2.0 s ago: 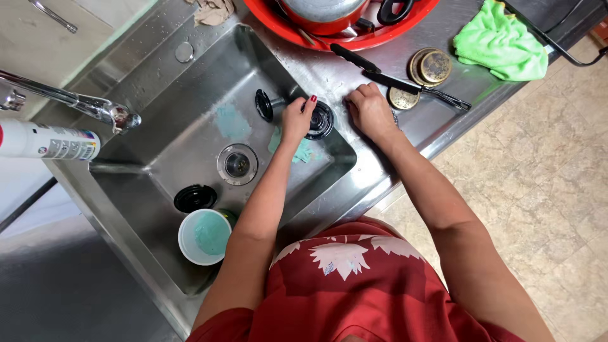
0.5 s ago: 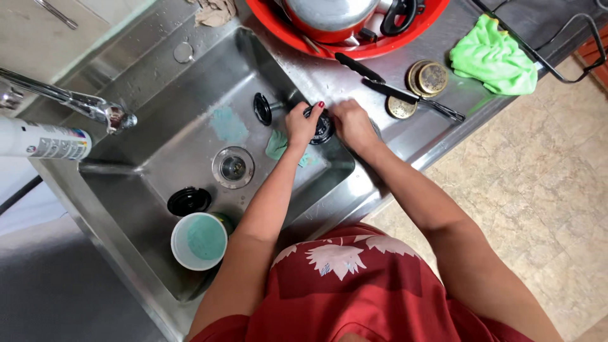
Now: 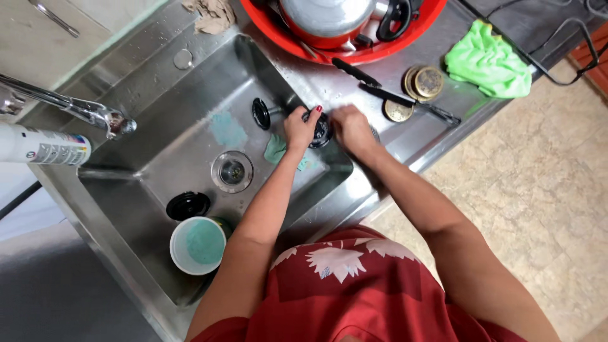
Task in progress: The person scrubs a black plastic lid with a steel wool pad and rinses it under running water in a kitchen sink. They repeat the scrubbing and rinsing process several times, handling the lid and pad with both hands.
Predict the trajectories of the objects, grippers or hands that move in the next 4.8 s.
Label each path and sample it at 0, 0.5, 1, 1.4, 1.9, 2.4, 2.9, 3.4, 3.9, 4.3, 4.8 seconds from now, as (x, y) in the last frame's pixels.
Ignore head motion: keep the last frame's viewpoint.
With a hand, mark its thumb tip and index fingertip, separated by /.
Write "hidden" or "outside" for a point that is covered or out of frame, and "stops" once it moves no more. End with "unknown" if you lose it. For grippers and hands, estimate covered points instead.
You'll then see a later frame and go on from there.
steel wool pad: (371, 135) (369, 133) (371, 137) (370, 138) (368, 146) (368, 135) (370, 140) (367, 132) (371, 143) (380, 147) (366, 144)
left hand: (318, 105)/(311, 112) (318, 105)/(310, 112) (318, 108)/(311, 114) (320, 109)/(311, 117) (306, 108)/(301, 116) (322, 109)/(306, 113) (321, 107)/(308, 111) (322, 106)/(310, 110) (324, 107)/(310, 113) (323, 108)/(309, 114) (304, 112)/(298, 118)
right hand: (332, 122)/(332, 123) (330, 119)/(330, 120) (333, 123)/(332, 124) (333, 123)/(332, 123) (331, 126)/(330, 126) (329, 118)/(329, 117) (332, 128)/(333, 127) (329, 117)/(330, 117) (331, 129)/(331, 128) (343, 130)/(339, 127) (328, 123)/(328, 123)

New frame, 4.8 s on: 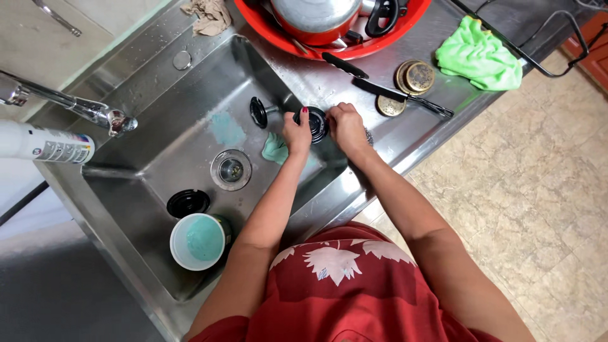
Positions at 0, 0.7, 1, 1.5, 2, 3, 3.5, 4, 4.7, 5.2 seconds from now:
steel wool pad: (366, 138) (363, 125) (366, 128) (368, 133) (367, 130) (375, 143) (361, 138) (362, 138) (369, 144) (368, 137)
left hand: (304, 108)/(299, 114) (319, 104)/(308, 109) (319, 104)/(308, 110) (318, 103)/(309, 109) (320, 103)/(310, 110) (319, 105)/(309, 113) (298, 106)/(295, 113) (316, 108)/(305, 112) stops
right hand: (328, 118)/(328, 118) (325, 110)/(326, 111) (326, 113)/(326, 113) (331, 121)/(330, 120) (329, 114)/(330, 115) (333, 129)/(332, 128) (324, 118)/(324, 119) (325, 120)/(325, 121) (329, 131)/(329, 131) (329, 121)/(328, 119)

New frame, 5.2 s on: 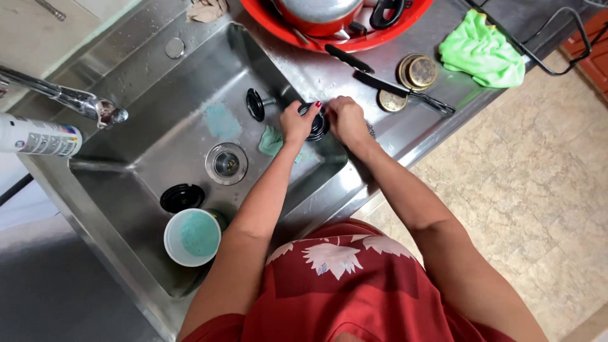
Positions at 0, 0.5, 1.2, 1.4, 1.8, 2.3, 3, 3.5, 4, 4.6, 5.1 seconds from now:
black round lid with metal stem: (315, 123) (318, 124) (319, 125) (319, 125) (321, 128) (320, 128) (313, 144) (286, 168) (187, 174) (187, 171) (170, 187)
black round lid with metal stem: (256, 105) (256, 105) (256, 105) (256, 105) (256, 105) (256, 105) (256, 105) (256, 105) (256, 105) (256, 105) (269, 114)
steel wool pad: (368, 131) (372, 140) (374, 142) (373, 140) (375, 140) (366, 124) (390, 170) (386, 170) (362, 174) (359, 177) (357, 175)
left hand: (316, 102)/(305, 106) (320, 106)/(307, 109) (321, 106)/(309, 110) (321, 106)/(309, 110) (321, 107)/(311, 113) (317, 107)/(309, 114) (302, 121)/(302, 125) (269, 141)/(275, 145) (185, 161)/(182, 163) (186, 161)/(174, 160) (283, 134)/(256, 90)
right hand: (328, 115)/(328, 113) (332, 128)/(332, 127) (333, 128)/(332, 128) (337, 126)/(334, 125) (335, 125)/(334, 125) (324, 110)/(324, 110) (348, 156)/(343, 156) (342, 151)/(338, 152) (313, 172)/(312, 173) (312, 180)/(310, 182) (309, 175)/(311, 178)

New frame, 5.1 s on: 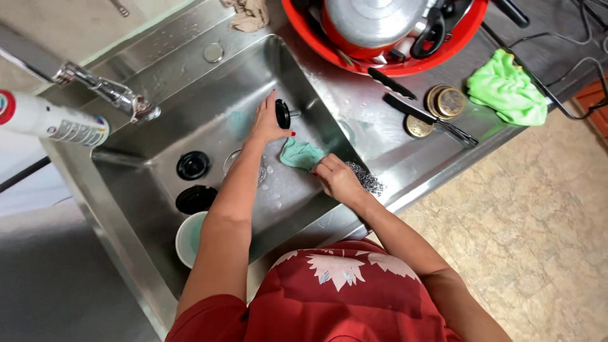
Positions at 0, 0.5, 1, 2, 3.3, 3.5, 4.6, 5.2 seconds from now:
black round lid with metal stem: (283, 114) (275, 150) (261, 187) (262, 191) (264, 191) (276, 179) (342, 134) (339, 131)
steel wool pad: (363, 178) (354, 169) (323, 150) (275, 121) (337, 160) (379, 163) hidden (390, 141)
left hand: (294, 134)/(273, 90) (290, 159)/(272, 135) (274, 198)/(253, 176) (274, 202)/(253, 179) (253, 179)/(261, 176) (268, 161)/(271, 167) (339, 105)/(337, 115) (333, 100)/(330, 118)
right hand: (317, 173)/(319, 176) (306, 154)/(308, 156) (257, 117)/(257, 118) (241, 130)/(240, 128) (332, 126)/(331, 119) (380, 130)/(382, 123) (369, 125)/(369, 124) (351, 119)/(351, 117)

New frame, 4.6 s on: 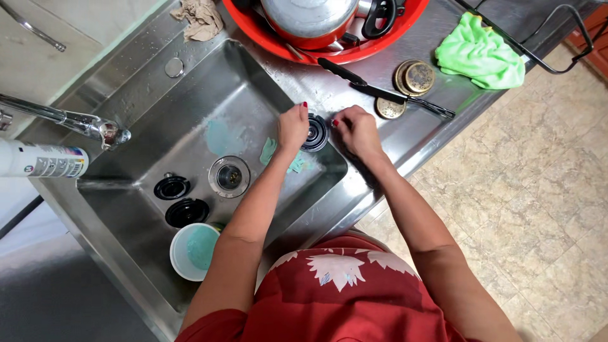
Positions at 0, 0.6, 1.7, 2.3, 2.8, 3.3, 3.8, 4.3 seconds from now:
steel wool pad: hidden (359, 133) (363, 139) (360, 134) (363, 136) (359, 132) (365, 143) (360, 133)
right hand: (335, 120)/(335, 119) (318, 116)/(317, 115) (322, 130)/(321, 129) (321, 120)/(322, 121) (322, 123)/(324, 124) (320, 119)/(319, 118) (326, 136)/(325, 132) (319, 121)/(320, 120)

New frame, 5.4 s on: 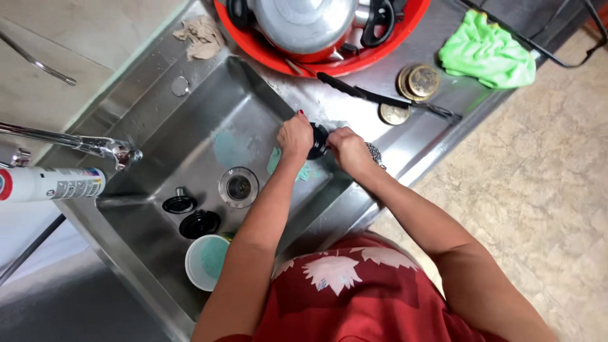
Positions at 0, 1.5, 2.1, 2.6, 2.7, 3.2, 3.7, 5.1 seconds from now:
steel wool pad: (372, 155) (368, 144) (371, 143) (381, 153) (371, 141) (377, 154) (372, 146) (370, 148)
left hand: (300, 112)/(303, 125) (317, 120)/(312, 123) (321, 126)/(317, 126) stops
right hand: (333, 147)/(330, 146) (326, 130)/(325, 131) (328, 132)/(327, 131) (336, 143)/(334, 144) (327, 128)/(325, 127) (337, 147)/(335, 145) (329, 132)/(329, 132) (330, 133)/(328, 133)

